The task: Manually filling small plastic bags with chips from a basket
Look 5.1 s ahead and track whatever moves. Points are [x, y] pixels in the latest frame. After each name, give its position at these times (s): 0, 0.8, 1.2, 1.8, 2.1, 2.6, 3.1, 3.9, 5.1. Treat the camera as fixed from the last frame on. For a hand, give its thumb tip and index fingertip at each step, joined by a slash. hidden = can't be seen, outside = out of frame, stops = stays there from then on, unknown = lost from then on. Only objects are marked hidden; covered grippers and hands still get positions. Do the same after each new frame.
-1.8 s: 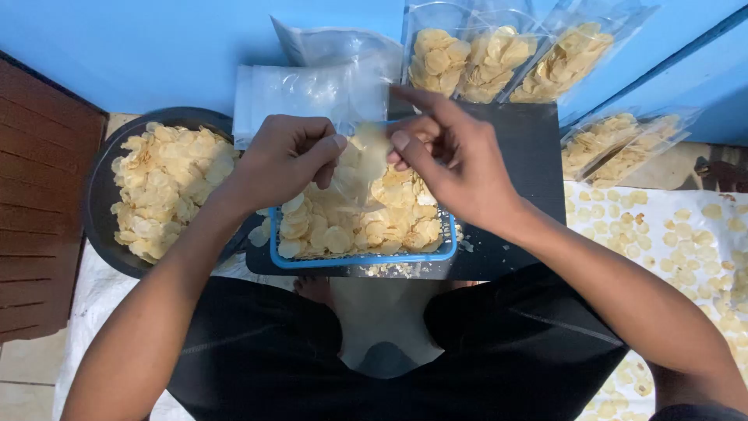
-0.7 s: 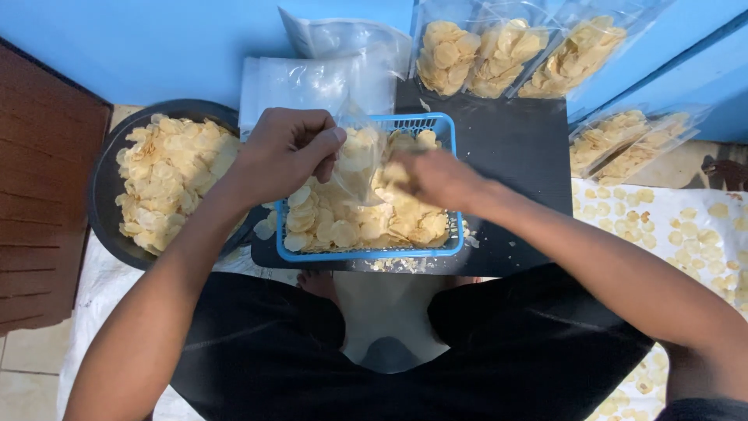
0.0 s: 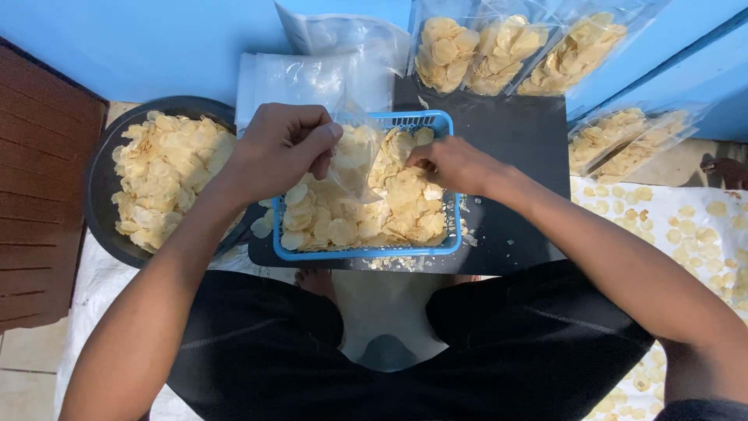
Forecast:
clear plastic bag of chips: [353, 157] [366, 160] [362, 158] [355, 156] [362, 160] [368, 156] [364, 151] [375, 153] [361, 162]
round pale yellow chip: hidden hidden hidden [405, 155] [410, 113] hidden hidden hidden hidden
left hand: [332, 120]/[337, 159] [353, 131]/[342, 167] [340, 125]/[343, 163] [334, 122]/[339, 160] [350, 130]/[342, 164] [350, 132]/[342, 165] [405, 190]/[362, 79] [378, 186]/[351, 149] [372, 204]/[361, 84]
right hand: [424, 176]/[408, 166] [415, 134]/[399, 100] [423, 152]/[415, 148] [415, 156]/[411, 150] [417, 121]/[413, 87] [428, 110]/[413, 102] [380, 157]/[376, 104] [409, 124]/[398, 108] [416, 163]/[414, 168]

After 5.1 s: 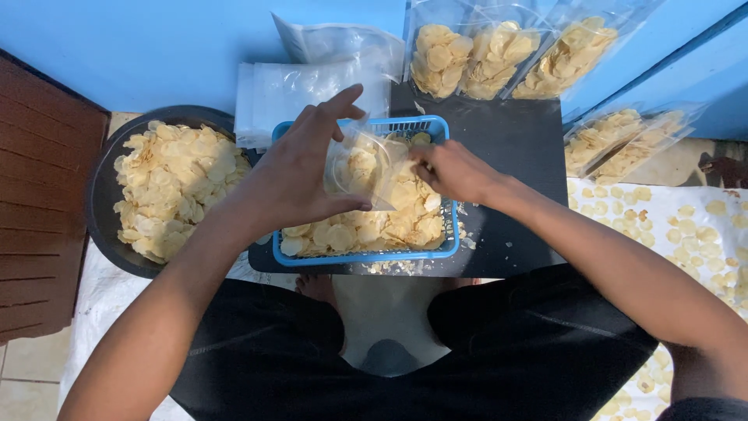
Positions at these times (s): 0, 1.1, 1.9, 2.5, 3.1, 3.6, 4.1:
round pale yellow chip: hidden hidden hidden hidden hidden [413, 169] [379, 142]
left hand: [370, 209]/[356, 91] [363, 210]/[349, 115] [360, 209]/[350, 118] [366, 212]/[354, 114] [360, 210]/[350, 116] [359, 211]/[349, 118] [367, 209]/[357, 117]
right hand: [413, 167]/[412, 172] [410, 179]/[396, 171] [403, 179]/[399, 179] [403, 147]/[388, 127] [412, 204]/[405, 187] [416, 170]/[413, 165] [398, 154]/[390, 122]

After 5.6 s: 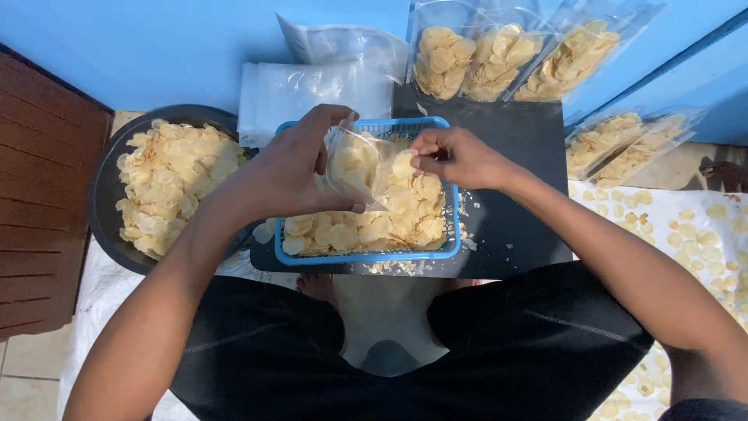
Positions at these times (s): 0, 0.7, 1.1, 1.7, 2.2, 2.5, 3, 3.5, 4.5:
clear plastic bag of chips: [355, 166] [360, 165] [358, 151] [403, 150] [420, 134] [370, 157] [363, 174] stops
left hand: [363, 210]/[352, 120] [367, 210]/[355, 117] [376, 186]/[331, 107] [365, 170]/[319, 63] [371, 176]/[338, 75] [377, 219]/[354, 79] [369, 221]/[363, 119] [366, 221]/[367, 131] [361, 222]/[362, 133]
right hand: [413, 164]/[413, 162] [409, 142]/[400, 124] [384, 169]/[382, 168] [485, 136]/[474, 138] [444, 120]/[448, 125] [382, 183]/[386, 182] [412, 188]/[393, 180] [420, 193]/[439, 187] [426, 165]/[428, 158]

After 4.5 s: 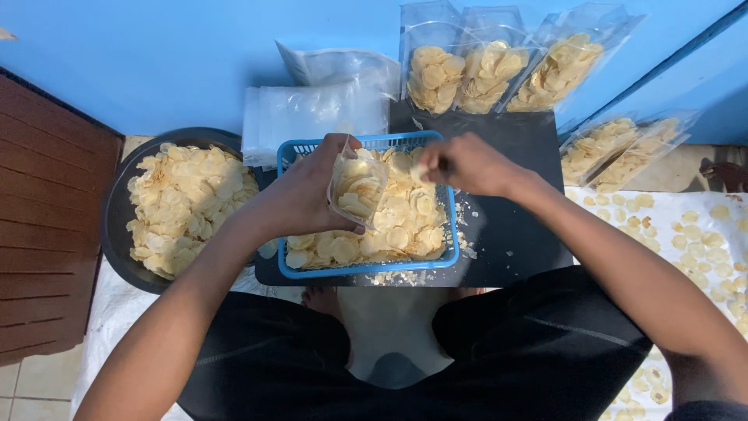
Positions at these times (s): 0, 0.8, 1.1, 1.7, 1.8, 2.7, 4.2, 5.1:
clear plastic bag of chips: [356, 186] [364, 188] [362, 187] [364, 188] [368, 188] [368, 192] [362, 192] [374, 198]
round pale yellow chip: hidden hidden hidden [395, 157] [378, 181] hidden hidden hidden
left hand: [360, 234]/[358, 149] [367, 233]/[364, 146] [364, 232]/[362, 146] [366, 232]/[366, 145] [369, 235]/[370, 147] [372, 234]/[369, 145] [362, 235]/[362, 150] [376, 243]/[377, 158]
right hand: [422, 177]/[424, 170] [429, 168]/[419, 168] [431, 210]/[435, 202] [406, 161]/[404, 157] [392, 175]/[387, 179] [423, 171]/[422, 174] [430, 215]/[429, 204] [376, 198]/[374, 189]

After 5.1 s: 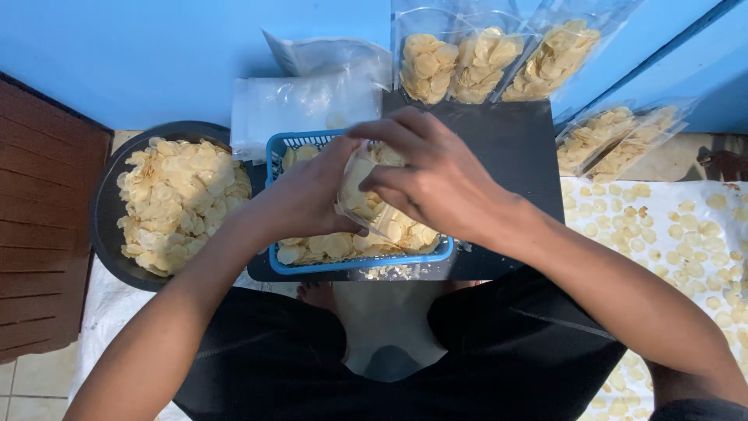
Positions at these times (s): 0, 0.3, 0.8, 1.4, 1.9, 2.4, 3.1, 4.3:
left hand: [368, 236]/[368, 148] [372, 235]/[375, 143] [361, 228]/[358, 140] [355, 232]/[354, 143] [362, 232]/[361, 143] [375, 241]/[374, 146] [373, 236]/[375, 147] [358, 228]/[357, 141]
right hand: [366, 189]/[364, 180] [365, 186]/[375, 206] [422, 188]/[418, 184] [424, 195]/[423, 191] [419, 150]/[412, 140] [366, 196]/[358, 176] [357, 193]/[365, 194] [421, 179]/[413, 176]

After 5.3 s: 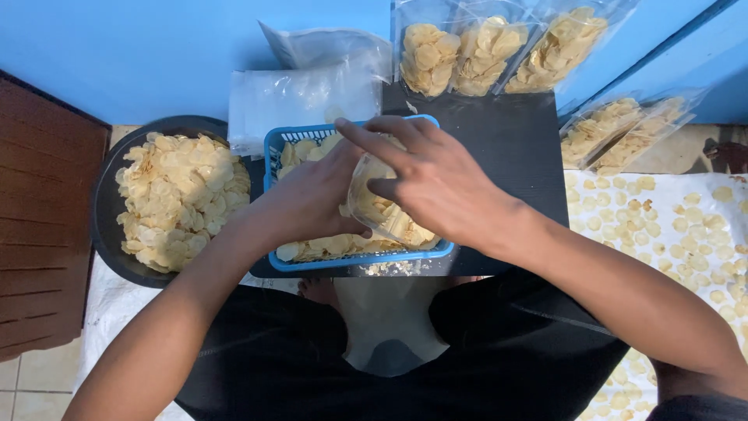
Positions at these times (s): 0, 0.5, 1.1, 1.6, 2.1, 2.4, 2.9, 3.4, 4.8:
clear plastic bag of chips: [374, 194] [373, 196] [362, 184] [356, 183] [361, 184] [358, 184] [374, 191] [373, 198] [361, 187]
left hand: [371, 236]/[373, 131] [367, 236]/[371, 146] [356, 222]/[358, 139] [356, 221]/[354, 138] [358, 221]/[358, 137] [355, 225]/[355, 140] [373, 231]/[375, 147] [372, 237]/[373, 145] [356, 224]/[354, 137]
right hand: [379, 189]/[374, 185] [365, 191]/[367, 186] [429, 182]/[431, 187] [415, 196]/[416, 192] [402, 200]/[399, 195] [407, 185]/[409, 182] [389, 202]/[383, 203] [371, 212]/[383, 218] [425, 196]/[430, 176]

